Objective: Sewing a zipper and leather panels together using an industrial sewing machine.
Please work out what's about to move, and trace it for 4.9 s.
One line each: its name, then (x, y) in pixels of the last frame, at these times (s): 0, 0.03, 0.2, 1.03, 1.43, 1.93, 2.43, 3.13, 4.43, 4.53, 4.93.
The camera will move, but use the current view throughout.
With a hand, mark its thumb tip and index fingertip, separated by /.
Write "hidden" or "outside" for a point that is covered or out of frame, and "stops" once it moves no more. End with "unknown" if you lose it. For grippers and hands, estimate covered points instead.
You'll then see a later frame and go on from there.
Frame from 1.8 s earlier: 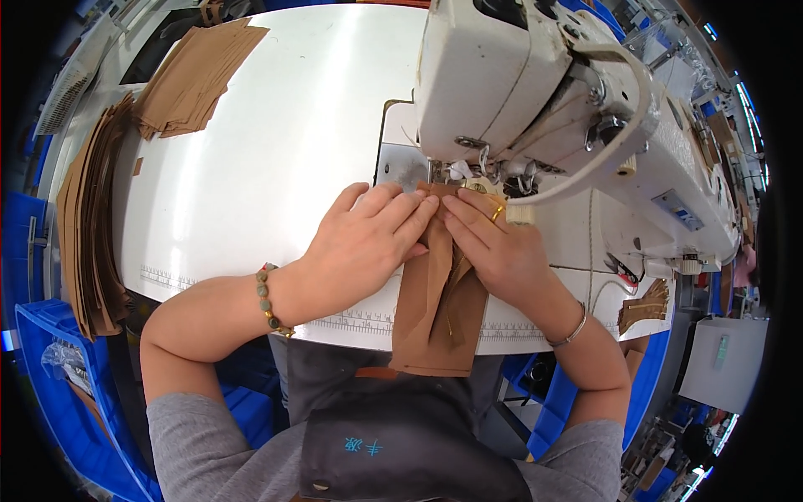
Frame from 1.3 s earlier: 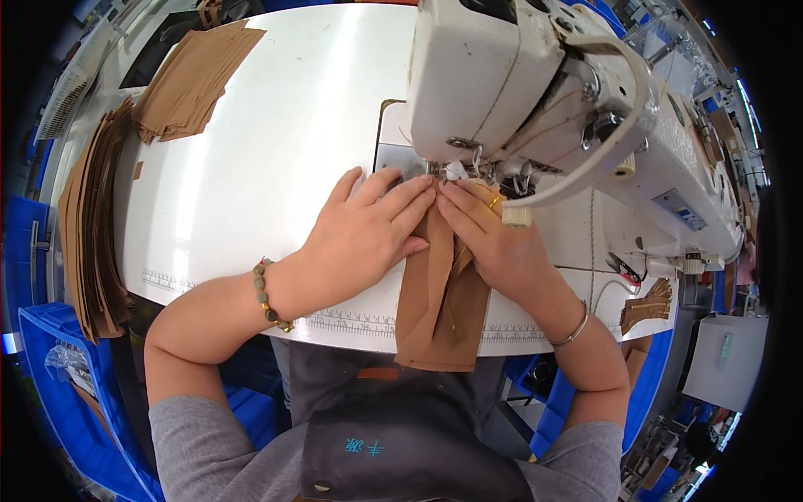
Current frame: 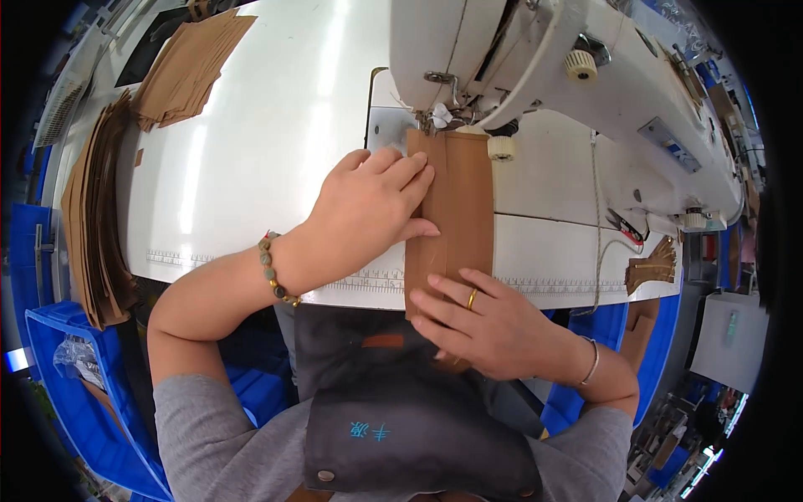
brown rectangular lining piece: (452, 226) (451, 224) (452, 225) (452, 234) (452, 232) (454, 231) (452, 235) (454, 243) (463, 217) stops
brown zipper with gold teeth: (449, 359) (455, 367) (486, 347) (430, 229) (417, 230) (416, 230) (414, 225) (417, 231) (424, 210) (428, 209) (432, 215)
left hand: (416, 226)/(424, 171) (418, 230)/(426, 171) (423, 237)/(427, 171) (421, 243)/(416, 164) (414, 234)/(423, 150) (425, 241)/(420, 171) (426, 229)/(414, 154) (422, 213)/(419, 164) (400, 256)/(422, 212) (406, 262)/(427, 214) (413, 272)/(430, 221)
right hand: (443, 356)/(419, 321) (446, 364)/(419, 330) (457, 303)/(466, 269) (441, 208)/(432, 191) (445, 200)/(436, 177) (437, 217)/(438, 179) (438, 222)/(435, 169) (440, 234)/(442, 171) (425, 325)/(418, 304) (426, 325)/(418, 305) (426, 339)/(421, 310)

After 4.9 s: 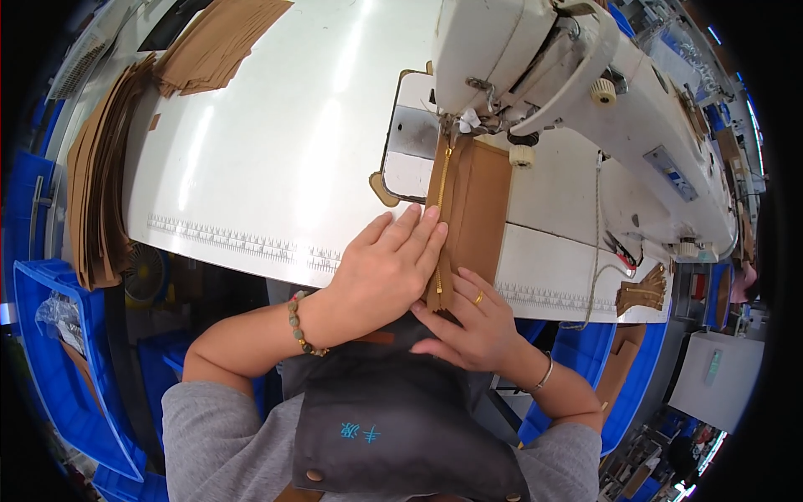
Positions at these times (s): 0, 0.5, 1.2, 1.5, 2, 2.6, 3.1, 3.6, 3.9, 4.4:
brown rectangular lining piece: (470, 223) (465, 238) (461, 234) (460, 232) (459, 229) (476, 297) (487, 297) (487, 295) hidden hidden
brown zipper with gold teeth: (442, 216) (439, 215) (447, 213) (445, 215) (443, 219) (435, 232) (429, 243) (430, 239) (434, 220) (437, 216)
brown leather panel with slot: (90, 163) (90, 163) (90, 163) (94, 154) (86, 103) (374, 240) (395, 265) (393, 264) (391, 232) (396, 223)
left hand: (416, 269)/(440, 221) (425, 295)/(439, 231) (130, 167)/(124, 148) (92, 178)/(89, 172) (66, 135)/(67, 131) (432, 324)/(450, 270) (424, 212)/(441, 161) (425, 204)/(442, 155) (426, 156)/(429, 121) (417, 172)/(423, 130)
right hand: (422, 336)/(420, 306) (436, 211)/(440, 169) (439, 247)/(452, 171) unknown

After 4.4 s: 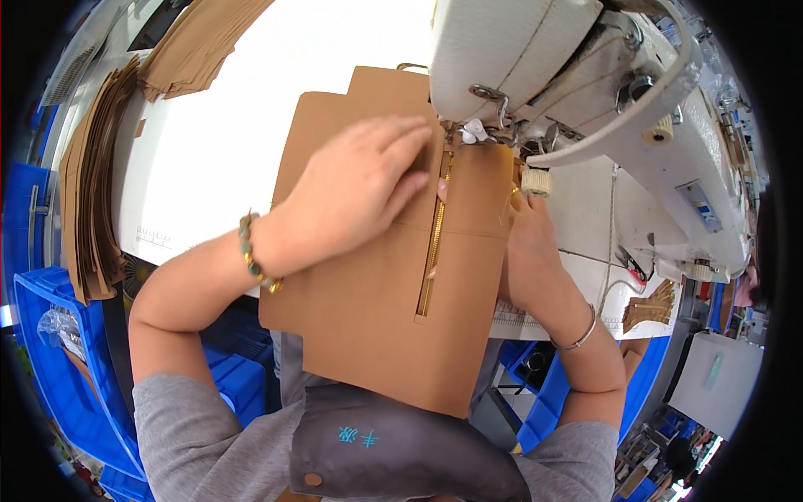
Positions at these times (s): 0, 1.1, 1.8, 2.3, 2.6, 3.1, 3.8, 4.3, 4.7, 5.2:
brown rectangular lining piece: hidden hidden hidden (509, 253) (492, 304) (507, 257) stops
left hand: (415, 181)/(423, 132) (417, 208)/(440, 163) (422, 205)/(437, 166) (428, 217)/(436, 166) (429, 223)/(436, 166) (433, 218)/(441, 160) stops
right hand: (452, 250)/(442, 183) (456, 248)/(449, 191) (462, 247)/(452, 195) (514, 194)/(523, 181) (451, 228)/(464, 180) (497, 234)/(510, 194) (748, 263)/(747, 262) (738, 273)/(736, 266) (732, 290)/(737, 280) (532, 183)/(547, 186)

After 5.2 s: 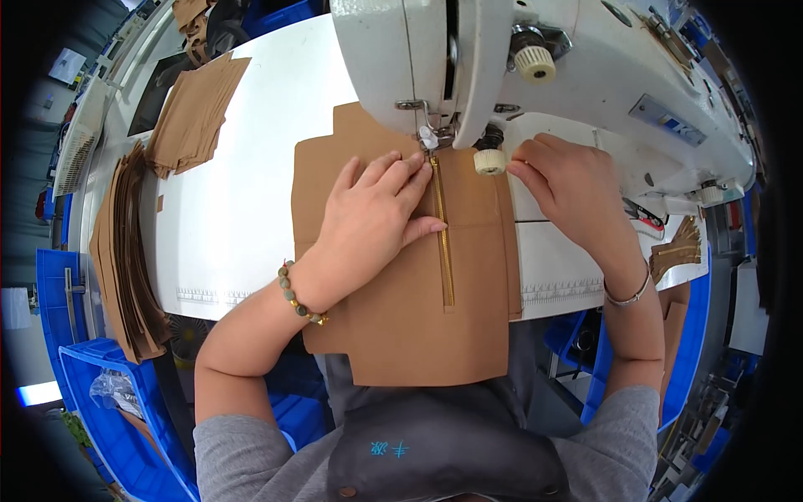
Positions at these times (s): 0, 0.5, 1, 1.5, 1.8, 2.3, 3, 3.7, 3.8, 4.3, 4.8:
brown rectangular lining piece: (513, 245) (513, 245) (515, 284) (514, 286) (513, 282) (511, 278) (507, 268) (500, 217) (500, 217) (505, 251) hidden
brown zipper with gold teeth: (443, 230) (442, 230) (443, 233) (442, 234) (444, 232) (444, 223) (442, 214) (441, 210) stops
brown leather panel with slot: (401, 241) (400, 242) (403, 247) (405, 247) (404, 245) (404, 238) (404, 231) (399, 223) stops
left hand: (435, 226)/(425, 165) (433, 228)/(423, 167) (433, 236)/(419, 166) (433, 248)/(423, 174) (433, 242)/(425, 169) (431, 232)/(424, 163) (431, 222)/(424, 165) (423, 376)/(435, 273) (420, 354)/(436, 278) (386, 288)/(401, 265) (394, 294)/(403, 274)
right hand: (512, 165)/(529, 163) (512, 117)/(499, 115) (448, 224)/(446, 179) (448, 229)/(445, 183) (447, 225)/(445, 179) (446, 219)/(447, 175) (446, 210)/(440, 157) (503, 241)/(508, 223) (514, 273)/(523, 263) (459, 309)/(452, 293) (464, 319)/(453, 302)

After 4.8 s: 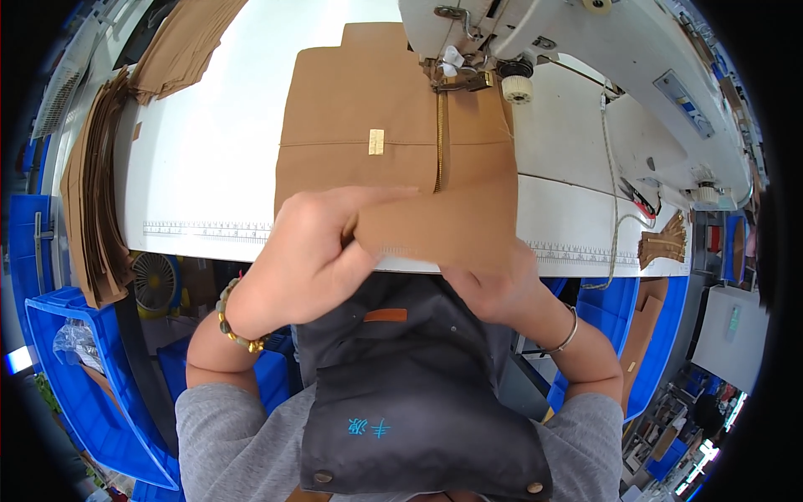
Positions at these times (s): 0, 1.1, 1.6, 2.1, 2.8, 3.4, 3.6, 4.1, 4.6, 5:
brown zipper with gold teeth: (442, 144) (441, 151) (442, 152) (442, 151) (441, 124) (440, 108) (440, 106) stops
brown leather panel with slot: (397, 149) (396, 157) (396, 156) (397, 150) (398, 125) (398, 98) (398, 96) (391, 76) (392, 76) (387, 66)
left hand: (387, 227)/(396, 210) (428, 314)/(428, 247) (410, 274)/(427, 238) (422, 248)/(433, 160) (421, 208)/(429, 123) (426, 182)/(431, 103) (424, 188)/(430, 129) (427, 153)/(430, 106) (428, 193)/(427, 128) (429, 171)/(429, 107)
right hand: (452, 271)/(444, 250) (478, 296)/(477, 279) (444, 270)/(442, 242) (450, 271)/(449, 235) (451, 211)/(452, 133) (448, 193)/(452, 132) (447, 207)/(445, 149) (446, 174)/(451, 125) (449, 182)/(449, 133) (450, 159)/(446, 111)

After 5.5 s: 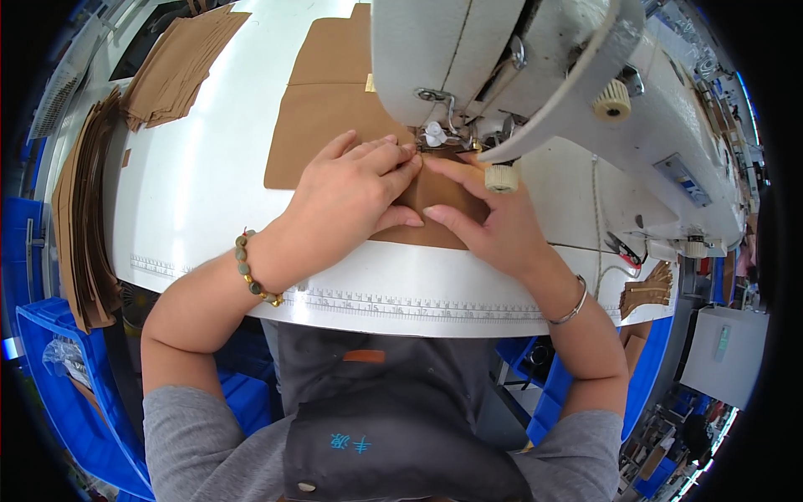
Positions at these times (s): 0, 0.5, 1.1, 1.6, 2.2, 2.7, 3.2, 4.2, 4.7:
brown leather panel with slot: (370, 110) (366, 109) (365, 107) (362, 105) (369, 104) (364, 105) (360, 106) (474, 164) (483, 139)
left hand: (410, 224)/(415, 159) (412, 232)/(418, 165) (415, 221)/(421, 154) (416, 218)/(415, 153) (425, 215)/(425, 155) (420, 214)/(421, 154) (419, 215)/(412, 156) (364, 208)/(400, 198) (406, 186)/(421, 169)
right hand: (435, 209)/(432, 162) (428, 211)/(436, 170) (430, 203)/(439, 168) (470, 211)/(478, 183) (726, 238)/(729, 229) (732, 247)/(731, 239) (734, 241)/(732, 233) (735, 234)/(728, 234) unknown

